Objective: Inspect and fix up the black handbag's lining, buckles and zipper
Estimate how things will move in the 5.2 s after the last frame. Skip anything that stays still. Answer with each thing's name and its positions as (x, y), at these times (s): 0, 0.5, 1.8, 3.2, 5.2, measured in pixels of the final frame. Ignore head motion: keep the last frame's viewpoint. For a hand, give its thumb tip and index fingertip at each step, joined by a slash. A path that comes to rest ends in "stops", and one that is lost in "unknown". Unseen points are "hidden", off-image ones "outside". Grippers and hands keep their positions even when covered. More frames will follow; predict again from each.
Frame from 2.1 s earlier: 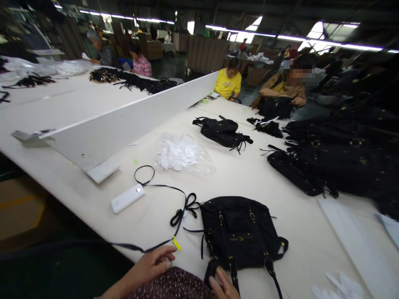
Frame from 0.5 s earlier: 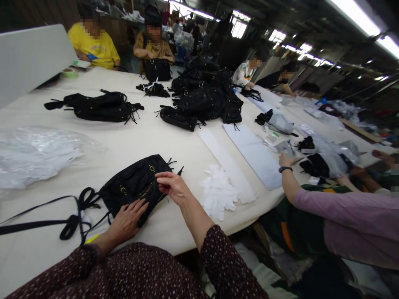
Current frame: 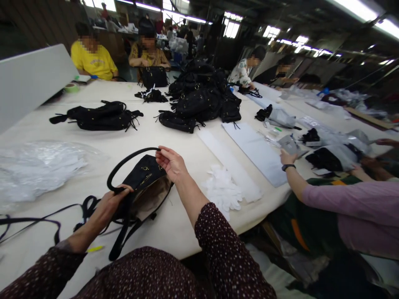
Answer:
black handbag with gold buckles and beige lining: (141, 191) (140, 197) (154, 197) (156, 195) hidden
left hand: (129, 191)/(132, 193) (120, 193)/(122, 189) (130, 191)/(132, 189) (155, 202)/(154, 206) unknown
right hand: (161, 150)/(160, 147) (174, 181)/(178, 176) (180, 204)/(174, 197) (180, 182)/(176, 182) unknown

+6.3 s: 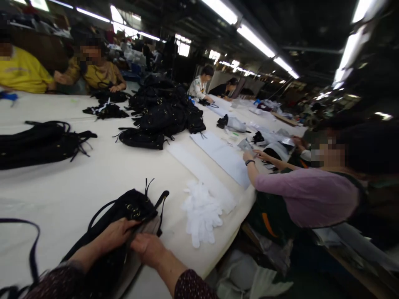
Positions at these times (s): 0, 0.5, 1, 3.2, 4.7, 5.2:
black handbag with gold buckles and beige lining: (118, 237) (108, 249) (121, 232) (107, 243) stops
left hand: (129, 231)/(139, 226) (125, 236)/(134, 232) (128, 259)/(141, 250) unknown
right hand: (136, 250)/(134, 251) (145, 240)/(137, 242) (142, 240)/(137, 235) unknown

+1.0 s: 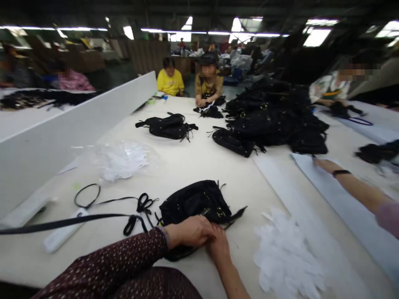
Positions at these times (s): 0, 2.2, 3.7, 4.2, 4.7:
black handbag with gold buckles and beige lining: (195, 212) (186, 212) stops
small light green tape piece: (76, 186) hidden hidden hidden (127, 232)

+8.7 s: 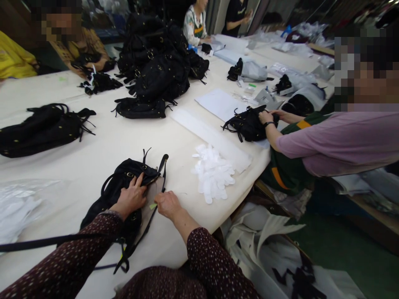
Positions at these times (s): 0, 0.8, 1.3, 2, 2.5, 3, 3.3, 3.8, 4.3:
left hand: (145, 195)/(145, 192) (135, 199)/(150, 193) unknown

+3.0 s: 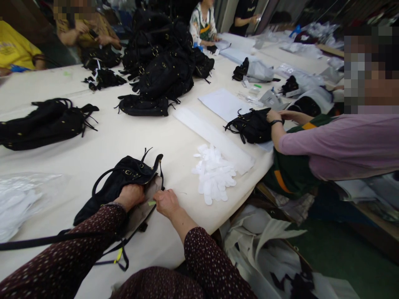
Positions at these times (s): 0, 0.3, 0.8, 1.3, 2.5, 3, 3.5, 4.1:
black handbag with gold buckles and beige lining: (120, 196) (120, 194) (120, 194) (125, 202) hidden hidden (134, 211) (125, 215)

